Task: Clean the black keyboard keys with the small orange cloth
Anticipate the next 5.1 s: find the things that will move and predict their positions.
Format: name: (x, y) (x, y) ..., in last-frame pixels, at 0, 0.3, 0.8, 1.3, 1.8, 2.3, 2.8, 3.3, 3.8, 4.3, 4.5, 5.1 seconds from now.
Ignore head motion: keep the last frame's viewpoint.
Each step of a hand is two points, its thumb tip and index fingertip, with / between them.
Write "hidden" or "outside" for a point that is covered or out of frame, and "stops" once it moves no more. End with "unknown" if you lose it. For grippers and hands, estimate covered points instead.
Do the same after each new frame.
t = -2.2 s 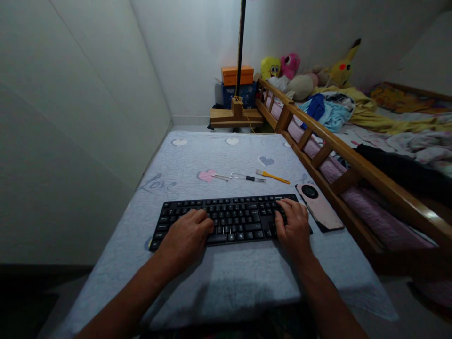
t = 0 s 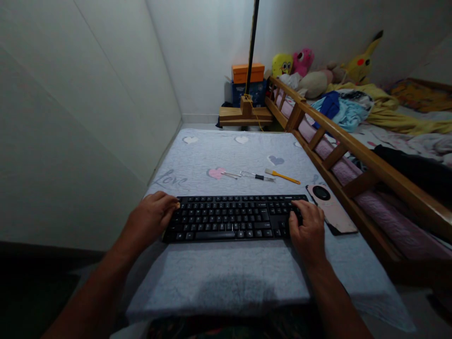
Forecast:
small orange cloth: (177, 204) (179, 198) (175, 212) (174, 233) (185, 205) (203, 205) (226, 205) (210, 207) (193, 209) (177, 211) (177, 210) (229, 231)
left hand: (176, 206)/(177, 208) (178, 197)/(178, 199) (175, 213)/(176, 215) (170, 234)/(174, 237) (182, 207)/(184, 209) (201, 203)/(204, 206) (225, 203)/(226, 207) (235, 204)/(236, 207) (215, 206)/(215, 210) (175, 211)/(176, 214) (177, 213)/(178, 213) (234, 228)/(229, 227)
right hand: (294, 212)/(291, 203) (294, 213)/(290, 203) (294, 213)/(290, 203) (294, 213)/(290, 203) (294, 213)/(291, 204) (294, 212)/(291, 204) (295, 213)/(291, 203) (294, 213)/(290, 204) (295, 213)/(290, 204) (294, 214)/(290, 204) (293, 214)/(289, 204) (245, 235)/(232, 222)

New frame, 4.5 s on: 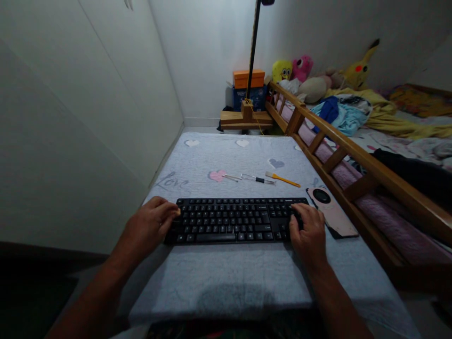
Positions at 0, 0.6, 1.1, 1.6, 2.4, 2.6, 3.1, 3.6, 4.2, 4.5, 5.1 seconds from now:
small orange cloth: (178, 212) (230, 233) (242, 238) (251, 226) (263, 227) (261, 224) (265, 209) (216, 201) (189, 198) (193, 200) (193, 202)
left hand: (178, 214)/(179, 215) (235, 230)/(229, 229) (241, 231)/(238, 234) (250, 231)/(253, 232) (259, 252)/(256, 245) (260, 241)/(257, 245) (243, 248)/(255, 244) (179, 191)/(181, 189) (179, 196)/(182, 197) stops
right hand: (294, 217)/(289, 207) (245, 237)/(233, 223) (243, 242)/(246, 235) (252, 223)/(250, 218) (272, 208)/(265, 211) (266, 213)/(259, 216) (263, 202)/(261, 205) (216, 201)/(215, 204) (188, 196)/(187, 199) (195, 199)/(191, 203) (192, 201)/(191, 205)

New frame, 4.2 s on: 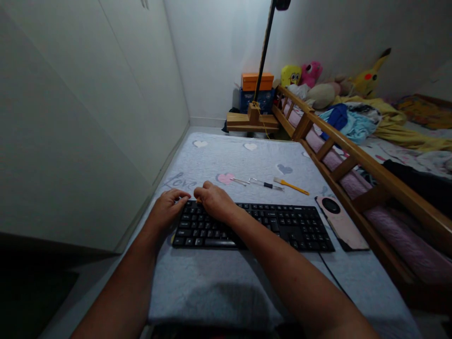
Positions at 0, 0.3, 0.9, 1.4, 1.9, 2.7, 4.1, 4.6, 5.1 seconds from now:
small orange cloth: (198, 201) (202, 203) (201, 205) (221, 205) (228, 205) (240, 206) (274, 208) (254, 207) (281, 207)
left hand: (189, 198)/(190, 199) (188, 200)/(191, 200) (188, 200)/(193, 200) (189, 203)/(194, 201) (189, 205)/(194, 202) (187, 207)/(194, 202) (187, 207)/(193, 202) stops
right hand: (198, 198)/(196, 201) (205, 202)/(200, 205) (201, 204)/(199, 207) (223, 205)/(219, 207) (200, 203)/(195, 207) (240, 206)/(238, 211) (278, 208)/(272, 212) (257, 207)/(254, 212) (287, 206)/(280, 211)

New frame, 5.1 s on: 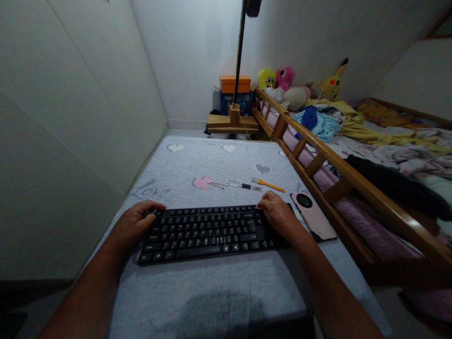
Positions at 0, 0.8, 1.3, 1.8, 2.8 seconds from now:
small orange cloth: (258, 207) (269, 206) (257, 214) (263, 209) (267, 208)
right hand: (263, 206)/(258, 211) (273, 205)/(266, 209) (261, 214)/(255, 218) (266, 210)/(260, 214) (269, 207)/(264, 210)

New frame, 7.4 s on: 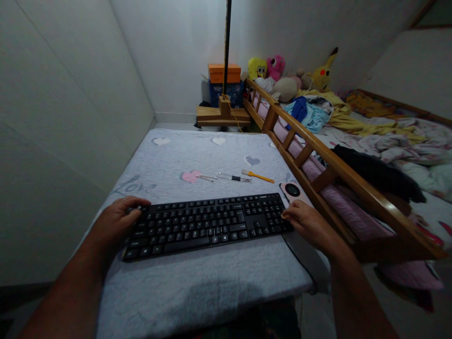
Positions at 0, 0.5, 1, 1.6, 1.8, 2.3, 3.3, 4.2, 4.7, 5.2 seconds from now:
small orange cloth: (285, 216) (285, 215) (291, 214) (274, 196) (268, 196) (274, 195) (260, 200) (228, 192) (237, 197) (246, 200)
left hand: (141, 210)/(148, 206) (140, 209)/(148, 207) (141, 209)/(148, 206) (140, 202)/(152, 197) (169, 203)/(180, 199) (213, 211)/(223, 209) (257, 204)/(264, 195) (226, 197)/(222, 197) (235, 203)/(234, 201) (243, 205)/(241, 205)
right hand: (287, 215)/(281, 219) (290, 216)/(282, 217) (294, 215)/(289, 216) (280, 198)/(273, 199) (273, 197)/(266, 199) (279, 194)/(271, 197) (260, 204)/(259, 185) (296, 208)/(302, 202) (295, 211)/(300, 203) (299, 214)/(301, 210)

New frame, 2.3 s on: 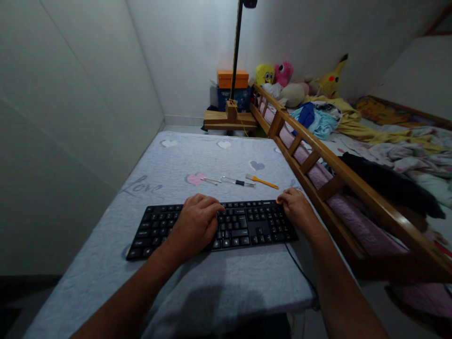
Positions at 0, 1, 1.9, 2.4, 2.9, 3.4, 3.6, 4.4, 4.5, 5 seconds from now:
small orange cloth: (278, 202) (264, 206) (231, 197) (240, 202) (248, 206) (249, 209) (250, 210) stops
smartphone in pink case: (314, 213) (314, 213) (303, 207) (302, 208) (301, 210) (313, 209) stops
left hand: (215, 215)/(225, 214) (260, 210)/(268, 201) (229, 202)/(225, 202) (238, 208)/(237, 206) (246, 211)/(244, 211) (245, 213)/(245, 213) (246, 214)/(246, 214) (248, 216)/(247, 215) stops
right hand: (282, 201)/(275, 203) (263, 210)/(263, 191) (300, 217)/(307, 210) (300, 220)/(305, 212) (304, 223)/(305, 219) (327, 213)/(319, 208) (326, 214)/(323, 204) (327, 223)/(321, 204) stops

